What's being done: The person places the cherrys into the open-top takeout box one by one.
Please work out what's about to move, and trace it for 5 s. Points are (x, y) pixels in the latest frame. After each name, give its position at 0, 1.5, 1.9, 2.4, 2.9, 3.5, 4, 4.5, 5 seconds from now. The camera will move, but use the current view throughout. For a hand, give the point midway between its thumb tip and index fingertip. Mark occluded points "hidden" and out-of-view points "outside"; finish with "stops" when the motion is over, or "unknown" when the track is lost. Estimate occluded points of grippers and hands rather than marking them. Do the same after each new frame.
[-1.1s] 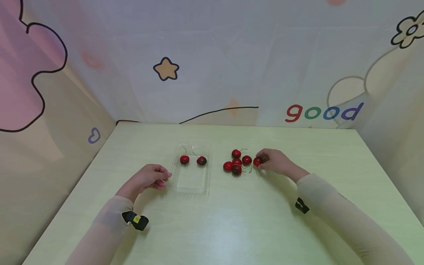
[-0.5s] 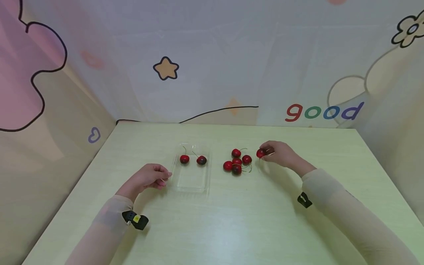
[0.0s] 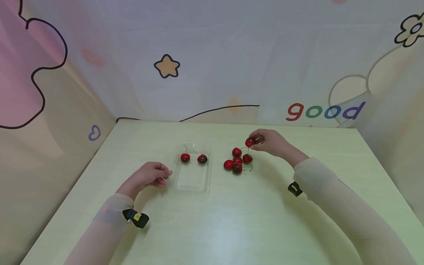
red cherry: (250, 142) (213, 142) (201, 146) (193, 149) (190, 153) (187, 157) (185, 162) (184, 165) (183, 167)
right hand: (250, 142) (215, 142) (204, 146) (197, 149) (194, 153) (191, 157) (189, 160) (189, 162) (188, 164)

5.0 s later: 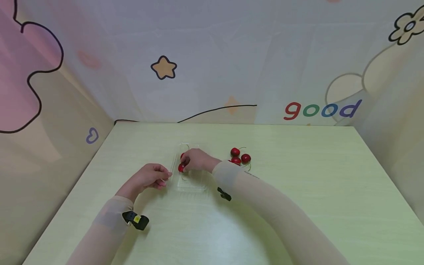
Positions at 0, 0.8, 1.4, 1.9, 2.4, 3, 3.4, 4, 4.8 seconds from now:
right hand: (187, 165) (187, 162) (188, 161) (190, 159) (190, 155) (205, 150) (221, 151) (237, 155) (246, 155)

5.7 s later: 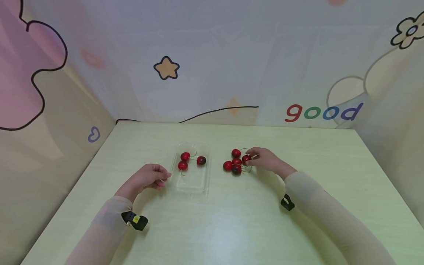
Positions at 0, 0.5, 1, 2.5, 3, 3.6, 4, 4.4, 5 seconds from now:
red cherry: (246, 160) (246, 159) (246, 159) (254, 152) (253, 145) (246, 141) (239, 140) (230, 141) (217, 144)
right hand: (246, 156) (245, 157) (245, 158) (252, 151) (252, 144) (246, 141) (239, 139) (231, 140) (219, 144)

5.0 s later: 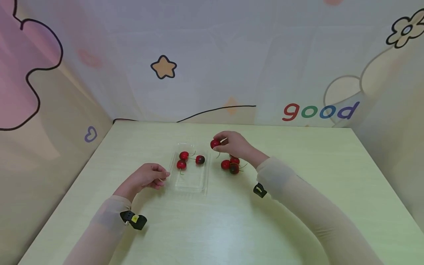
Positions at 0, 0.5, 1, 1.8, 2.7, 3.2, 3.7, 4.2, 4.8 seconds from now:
red cherry: (215, 144) (202, 148) (196, 157) (193, 162) (195, 165) (196, 166) (197, 165) stops
right hand: (216, 143) (205, 148) (198, 156) (195, 161) (200, 164) stops

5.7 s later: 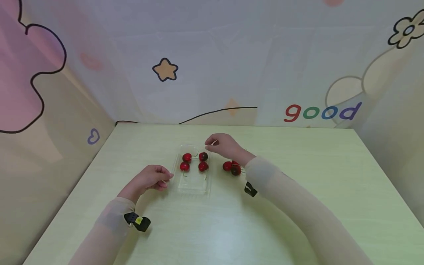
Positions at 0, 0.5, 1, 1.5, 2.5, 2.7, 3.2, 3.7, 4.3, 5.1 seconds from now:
dark red cherry: (236, 170) (236, 170) (236, 170) (236, 170) (236, 171) (235, 172) (236, 173) (236, 172) (237, 166) (230, 159)
right hand: (209, 145) (222, 146) (228, 152) (233, 160) (236, 169) (236, 170) (236, 172) (236, 171) (237, 166) (231, 159)

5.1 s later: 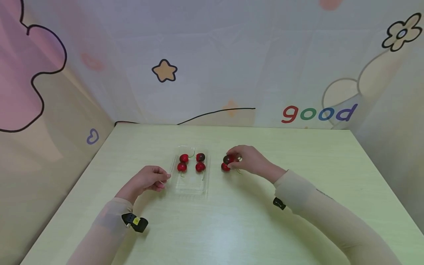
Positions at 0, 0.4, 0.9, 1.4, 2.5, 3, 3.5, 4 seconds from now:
dark red cherry: (229, 159) (215, 157) (205, 158) (196, 160) (185, 168) (182, 171) (181, 172) (180, 175)
right hand: (229, 159) (217, 157) (207, 158) (199, 160) (187, 169) (185, 170) stops

